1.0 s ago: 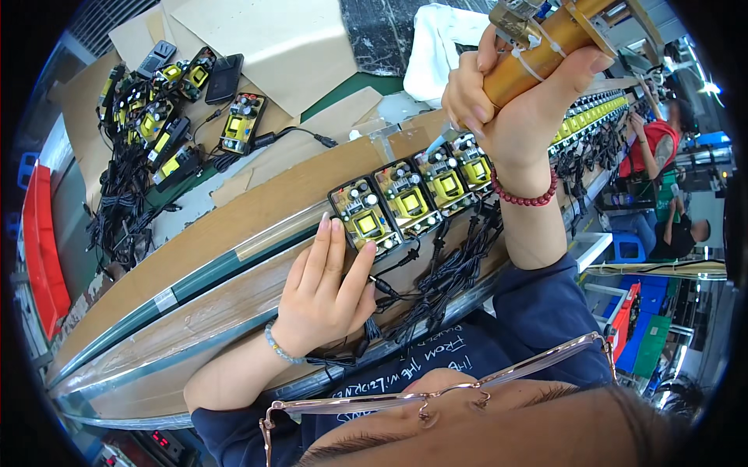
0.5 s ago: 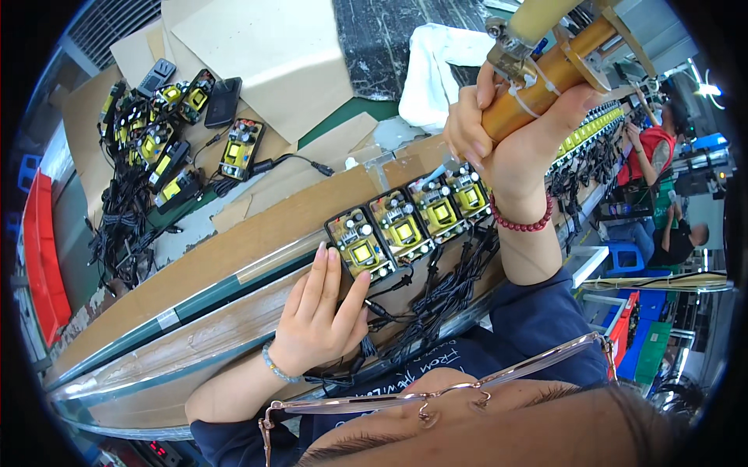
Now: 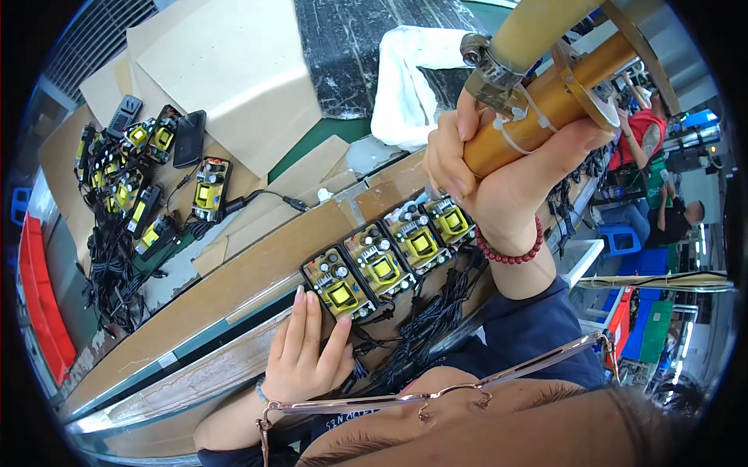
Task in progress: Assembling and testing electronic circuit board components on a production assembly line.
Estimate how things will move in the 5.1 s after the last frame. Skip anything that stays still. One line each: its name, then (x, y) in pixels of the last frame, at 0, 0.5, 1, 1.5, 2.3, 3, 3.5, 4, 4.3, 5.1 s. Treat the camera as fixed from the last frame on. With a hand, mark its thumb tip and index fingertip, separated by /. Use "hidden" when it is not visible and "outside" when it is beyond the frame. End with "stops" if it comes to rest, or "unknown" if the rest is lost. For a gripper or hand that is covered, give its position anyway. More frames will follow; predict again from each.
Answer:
gold glue dispenser gun: (532, 114) (596, 170) (470, 198) (484, 182) (495, 171) (494, 146) (548, 275) (495, 280) (505, 269) (456, 333)
left hand: (344, 345)/(344, 313) (351, 337)/(349, 305) (355, 330)/(358, 305) (350, 334)/(360, 309) (347, 335)/(358, 308) (348, 339)/(352, 307) (347, 335)/(347, 300) (340, 331)/(330, 290) (337, 331)/(334, 291) (340, 326)/(337, 293)
right hand: (622, 148)/(455, 127) (684, 212)/(431, 9) (622, 243)/(355, 109) (641, 237)/(410, 166) (636, 219)/(425, 152) (618, 183)/(394, 135) (649, 271)/(413, 238) (566, 278)/(386, 281) (584, 277)/(379, 250) (591, 325)/(333, 321)

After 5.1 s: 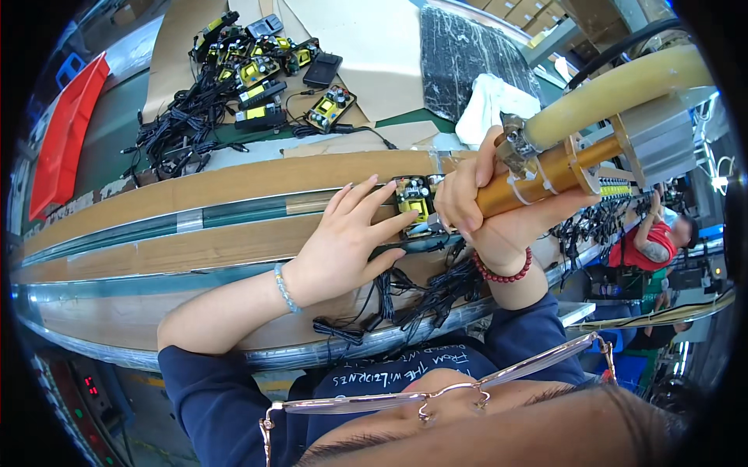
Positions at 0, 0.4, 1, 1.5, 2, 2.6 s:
gold glue dispenser gun: (532, 181) (552, 163) (550, 120) (509, 115) (511, 111) (514, 109)
left hand: (394, 248)/(409, 212) (386, 246)/(399, 205) (378, 251)/(409, 224) stops
right hand: (599, 210)/(471, 153) (625, 187)/(483, 107) (621, 151)/(482, 56) (586, 142)/(461, 103) (586, 136)/(471, 110) (585, 141)/(473, 112)

